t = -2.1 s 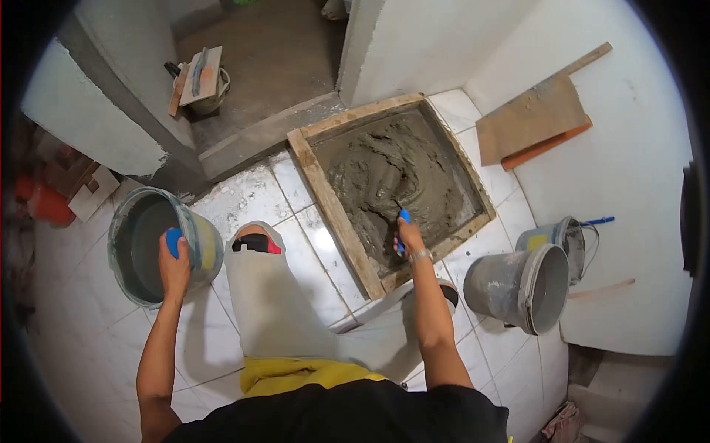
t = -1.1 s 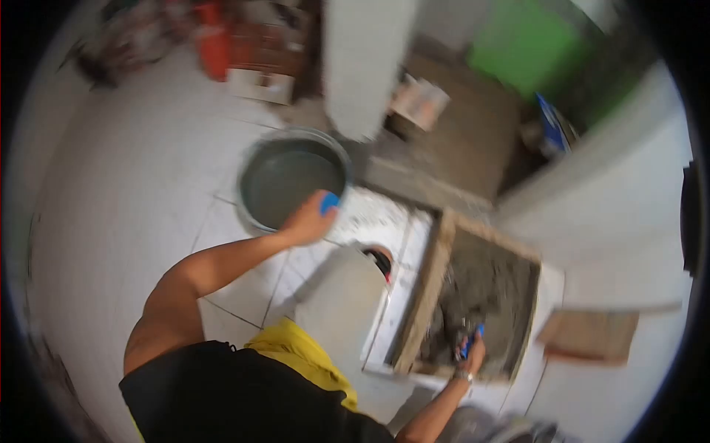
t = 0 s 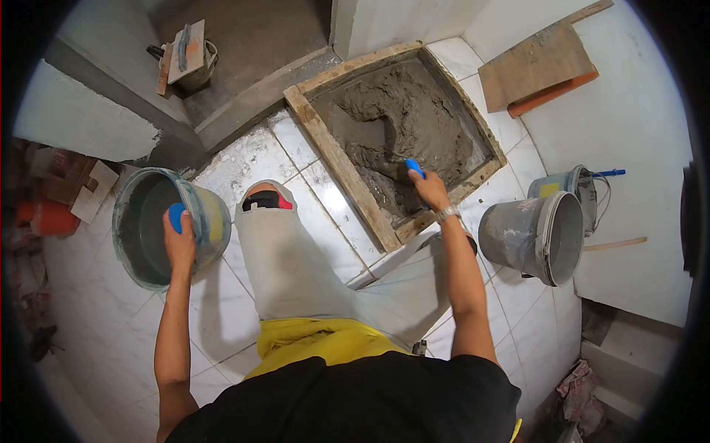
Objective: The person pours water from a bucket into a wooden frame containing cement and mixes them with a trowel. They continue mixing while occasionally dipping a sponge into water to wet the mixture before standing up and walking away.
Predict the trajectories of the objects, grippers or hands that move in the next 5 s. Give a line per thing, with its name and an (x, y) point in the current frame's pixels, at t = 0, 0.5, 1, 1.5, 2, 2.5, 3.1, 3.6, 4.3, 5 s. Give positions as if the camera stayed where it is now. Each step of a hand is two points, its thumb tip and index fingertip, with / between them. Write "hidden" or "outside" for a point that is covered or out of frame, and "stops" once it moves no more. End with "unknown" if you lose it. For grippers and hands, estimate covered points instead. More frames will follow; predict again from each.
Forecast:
trowel with blue handle: (409, 164) (408, 171) (412, 185) (416, 199) (411, 147) (410, 149) (412, 138) (409, 130) (412, 134) hidden
small blue sponge: (176, 216) (173, 213) (170, 220) (166, 229) stops

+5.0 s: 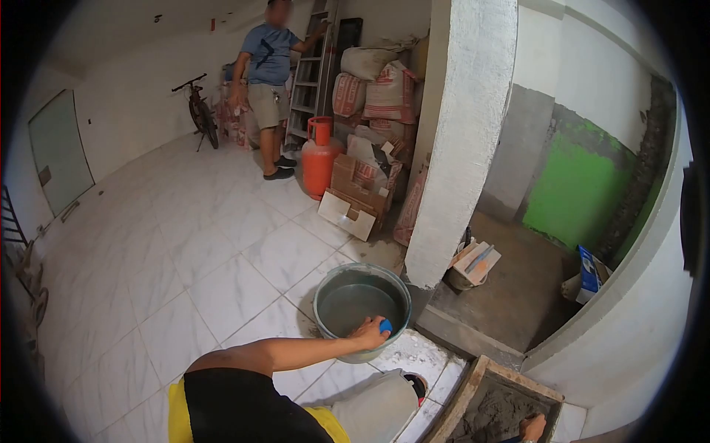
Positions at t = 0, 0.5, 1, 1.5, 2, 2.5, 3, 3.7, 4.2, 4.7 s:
small blue sponge: (385, 327) (385, 327) (386, 326) (387, 327) (383, 326) hidden hidden (382, 319) (373, 327) (377, 349)
left hand: (387, 334)/(381, 318) (388, 333)/(382, 318) (388, 333)/(382, 318) (388, 333)/(381, 318) (386, 332)/(382, 318) (390, 330)/(391, 324) (392, 322)/(392, 315) (387, 324)/(384, 314) (391, 322)/(382, 315) (353, 280)/(385, 260)
right hand: (525, 421)/(530, 420) (526, 417)/(531, 418) (525, 415)/(532, 420) (530, 415)/(533, 420) (525, 426)/(533, 419) outside (504, 442)/(505, 442) outside outside unknown

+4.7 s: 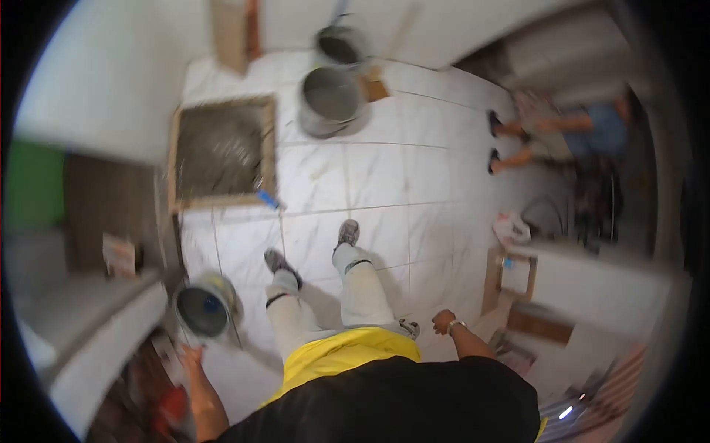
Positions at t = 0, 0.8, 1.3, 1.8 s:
left hand: (199, 340)/(179, 334) (435, 201)/(421, 204) (474, 167)/(466, 165) (505, 143)/(501, 140)
right hand: (432, 321)/(433, 326) (488, 286)/(485, 287) (510, 248)/(509, 253) (528, 210)/(528, 211)

